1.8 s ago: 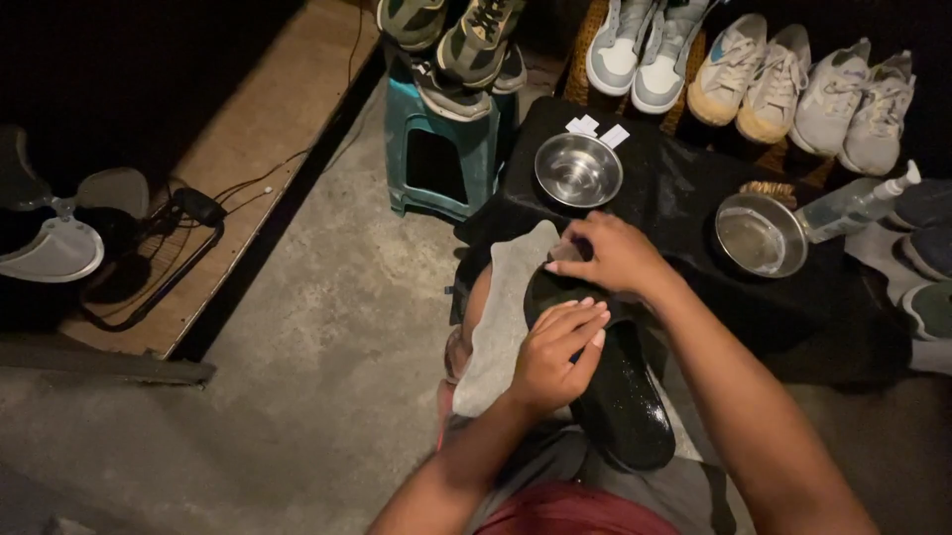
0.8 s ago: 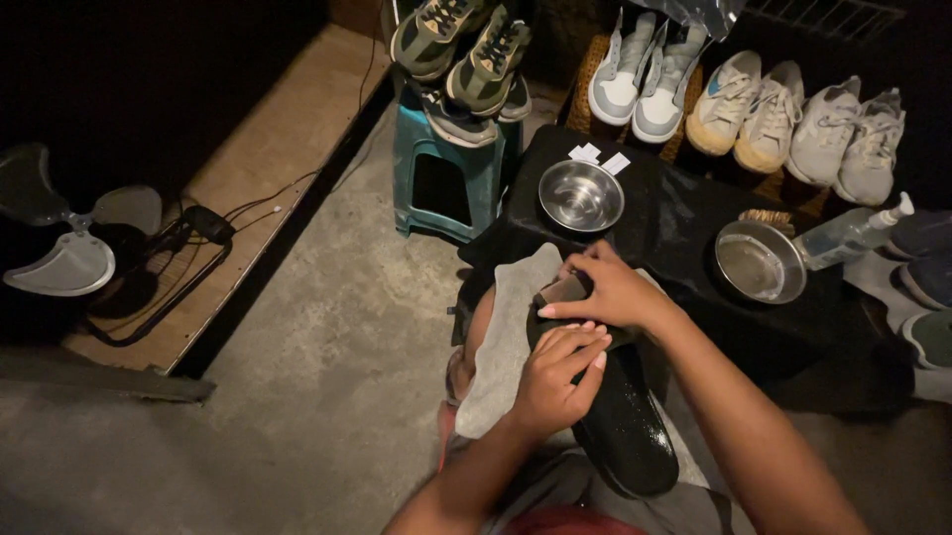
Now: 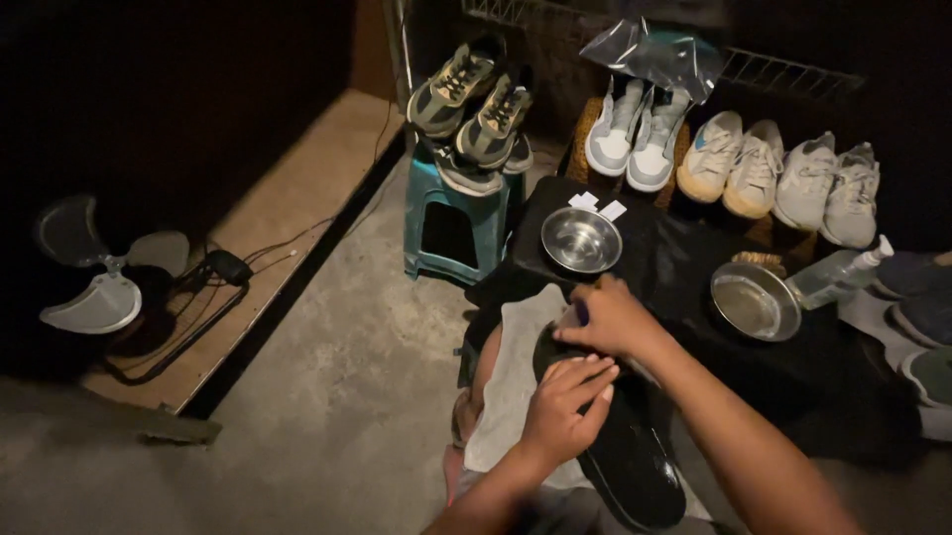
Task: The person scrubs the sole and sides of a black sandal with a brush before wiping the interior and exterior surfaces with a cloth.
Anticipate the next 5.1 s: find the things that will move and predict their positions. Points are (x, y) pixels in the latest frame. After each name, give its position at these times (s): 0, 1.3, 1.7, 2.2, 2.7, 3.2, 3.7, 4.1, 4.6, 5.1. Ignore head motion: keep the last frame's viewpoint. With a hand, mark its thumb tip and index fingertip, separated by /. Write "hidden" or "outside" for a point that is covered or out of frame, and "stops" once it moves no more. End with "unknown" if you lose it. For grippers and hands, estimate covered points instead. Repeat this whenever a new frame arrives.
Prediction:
wooden brush with black bristles: (573, 317) (566, 325) (571, 318) (556, 328) (570, 316) (560, 327) stops
right hand: (555, 337)/(574, 303) (538, 339)/(567, 322) (548, 326)/(580, 319) (531, 345)/(560, 325) (546, 332)/(578, 312) (540, 347)/(565, 322) (540, 343)/(568, 313) (544, 351)/(563, 319) (541, 351)/(559, 314) (549, 353)/(561, 316)

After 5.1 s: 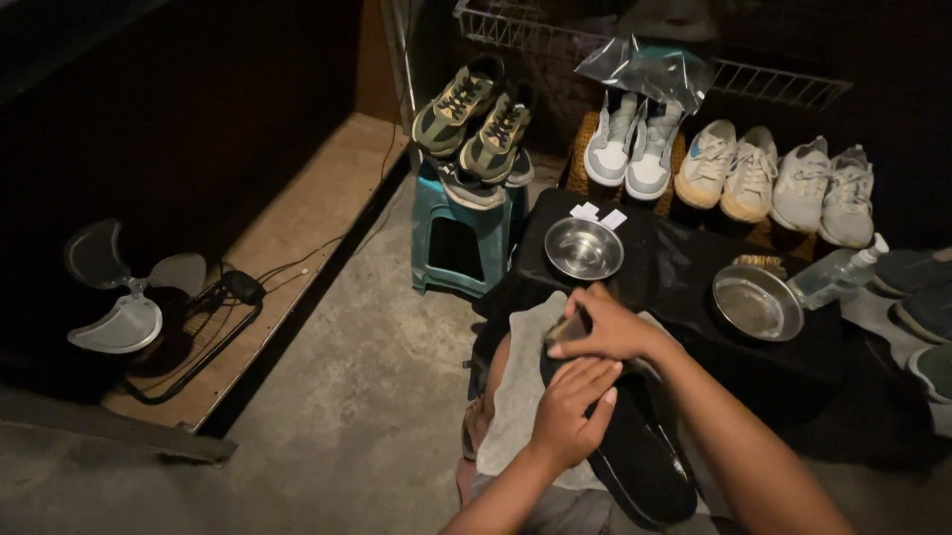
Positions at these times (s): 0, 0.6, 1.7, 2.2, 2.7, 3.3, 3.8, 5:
black slide sandal: (625, 428) (616, 421) (602, 412) (609, 412) (602, 419) stops
wooden brush with black bristles: (567, 328) (605, 313) (608, 398) (628, 448) (611, 427) (627, 397) (653, 435) (628, 401)
left hand: (613, 390)/(622, 367) (604, 388)/(614, 361) (599, 358)/(638, 362) (612, 359)/(635, 361) (611, 365)/(630, 363) (617, 363)/(631, 361) (622, 365)/(636, 361) (625, 375)/(644, 362)
right hand: (556, 355)/(567, 320) (591, 320)/(601, 306) (594, 410)/(608, 388) (629, 478)/(632, 428) (604, 455)/(608, 401) (619, 426)/(623, 383) (648, 476)/(656, 427) (617, 423)/(630, 384)

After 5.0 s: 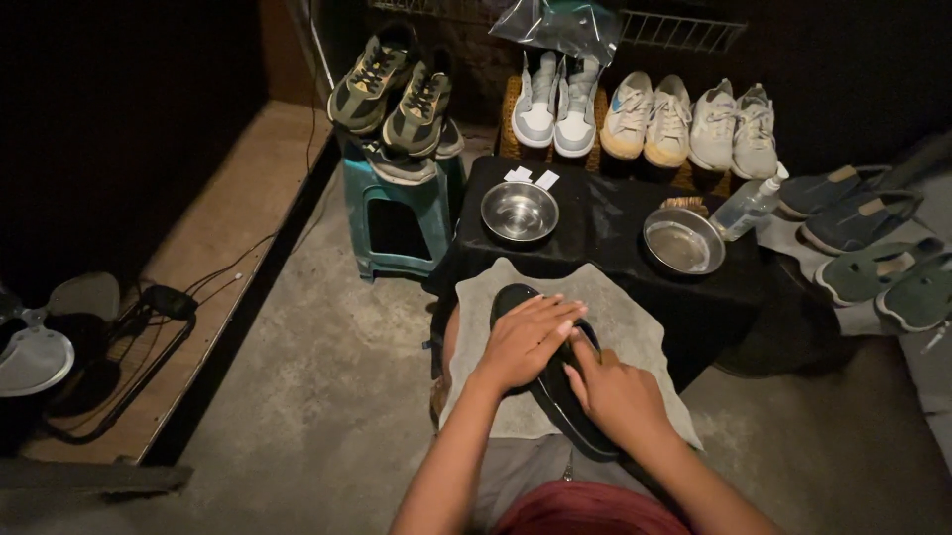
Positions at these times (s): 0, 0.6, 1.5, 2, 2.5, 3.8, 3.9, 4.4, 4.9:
left hand: (568, 324)/(586, 309) (558, 312)/(586, 308) (552, 311)/(581, 307) (552, 309)/(581, 309) (558, 310)/(581, 310) (543, 312)/(583, 294) stops
right hand: (569, 373)/(578, 334) (572, 370)/(578, 336) (564, 346)/(556, 341) (572, 361)/(563, 353) (586, 366)/(598, 373) (554, 373)/(554, 335) (550, 368)/(560, 326) (557, 368)/(570, 327) (564, 382)/(578, 369)

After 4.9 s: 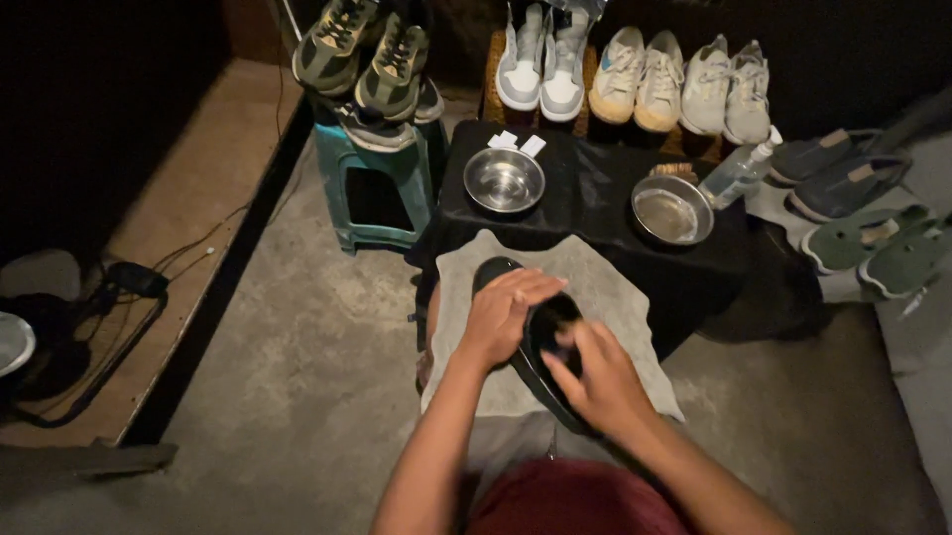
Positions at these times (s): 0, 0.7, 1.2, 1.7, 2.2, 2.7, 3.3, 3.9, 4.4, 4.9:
wooden brush with black bristles: (565, 342) (556, 336) (569, 371) (553, 342) (587, 378) (558, 321) (543, 331) (551, 339) (560, 336) (580, 340)
left hand: (522, 296)/(566, 287) (539, 281)/(571, 286) (532, 282)/(566, 284) (522, 285)/(561, 287) (530, 289)/(562, 284) (533, 286)/(564, 282) (530, 288)/(563, 285) (530, 288)/(565, 285) (537, 291)/(571, 286) (543, 293)/(575, 286)
right hand: (547, 361)/(562, 347) (569, 373)/(576, 378) (597, 424)/(596, 427) (562, 381)/(567, 331) (589, 426)/(586, 381) (556, 354)/(544, 326) (530, 340)/(535, 318) (534, 352)/(539, 330) (547, 357)/(544, 337) (582, 376)/(573, 348)

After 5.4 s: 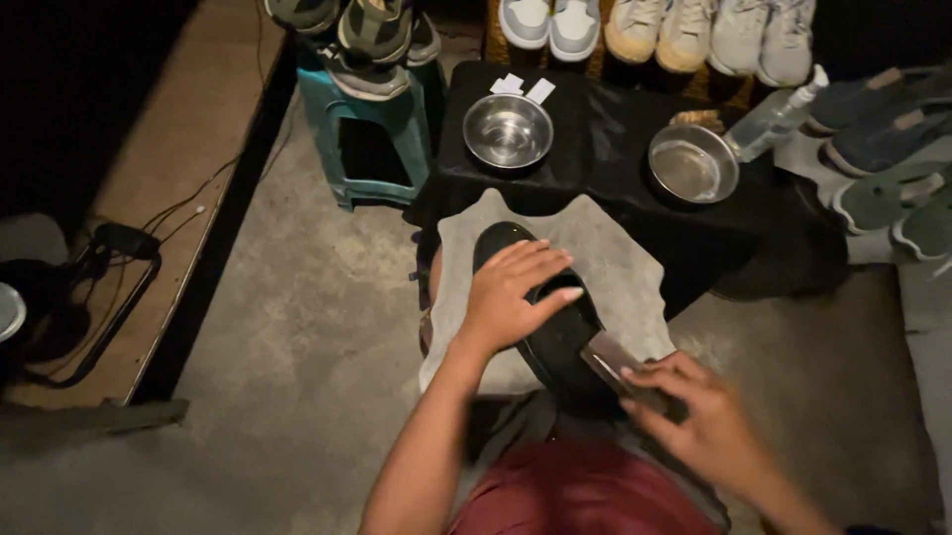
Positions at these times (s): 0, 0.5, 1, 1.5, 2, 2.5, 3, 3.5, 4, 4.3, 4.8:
black slide sandal: (550, 327) (561, 310) (555, 311) (565, 301) (566, 266) (555, 242) (561, 239) (570, 245) (575, 284) (571, 305) (573, 315)
wooden brush with black bristles: (623, 372) (542, 209) (492, 220) (498, 236) (587, 151) (570, 113) (561, 127) stops
light grey cloth: (610, 290) (610, 290) (610, 290) (610, 290) (610, 290) (610, 290) (610, 290) (610, 290) (610, 290) (610, 290) (620, 273)
left hand: (577, 292)/(572, 262) (562, 290)/(570, 277) (561, 286)/(571, 270) (559, 280)/(571, 264) (581, 264)/(578, 253) (581, 233)/(583, 238) (578, 233)/(584, 239) (594, 244)/(591, 235) (580, 266)/(589, 246) (569, 276)/(588, 253) (563, 276)/(581, 257)
right hand: (626, 413)/(619, 374) (562, 228)/(546, 208) (537, 215)/(491, 216) (526, 233)/(499, 234) (606, 160)/(599, 150) (589, 120)/(585, 112) (579, 132)/(572, 132) (592, 121)/(599, 117) (609, 219)/(612, 201) (639, 251)/(648, 250) (643, 265)/(631, 270)

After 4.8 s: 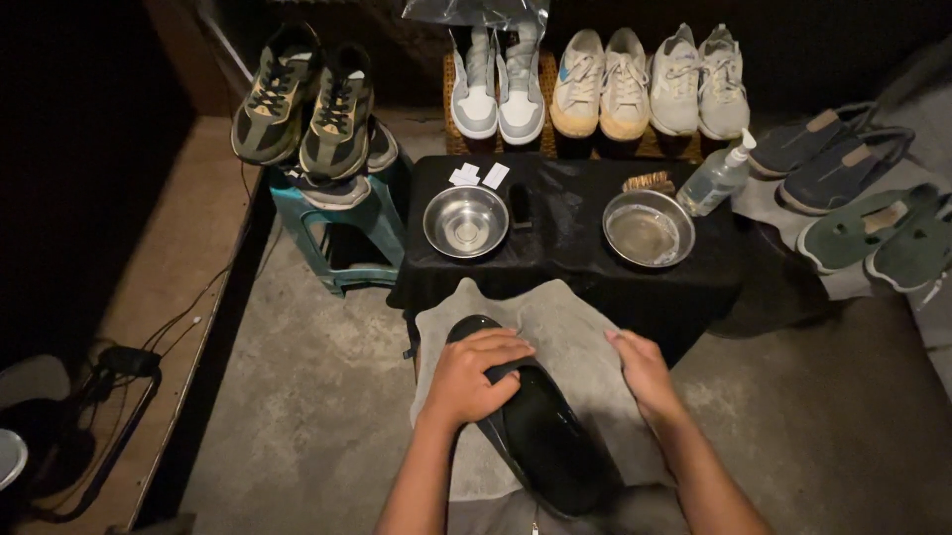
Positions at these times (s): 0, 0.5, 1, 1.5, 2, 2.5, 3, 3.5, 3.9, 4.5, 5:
black slide sandal: (533, 415) (527, 412) (513, 424) (492, 425) (493, 399) (464, 390) (466, 388) (476, 389) (473, 386) (460, 379) (453, 386)
light grey cloth: (568, 372) (576, 372) (589, 378) (595, 383) (601, 379) (522, 376) (528, 394) (525, 395) (505, 366) (500, 363) (506, 372)
left hand: (519, 375)/(534, 354) (511, 368)/(523, 353) (475, 362)/(486, 350) (470, 356)/(489, 348) (500, 337)/(522, 337) (522, 318)/(517, 335) (529, 333)/(530, 340) (532, 346)/(534, 344) (517, 338)/(519, 338) (518, 340)/(520, 331) (518, 354)/(518, 340)
right hand: (612, 338)/(603, 342) (645, 373)/(634, 374) (635, 382)/(637, 375) (629, 396)/(629, 373) (612, 401)/(614, 368) (468, 426)/(471, 421) (467, 461)/(469, 419) (476, 493)/(484, 454) (442, 400)/(473, 406) (445, 411)/(474, 410) (441, 419)/(459, 419)

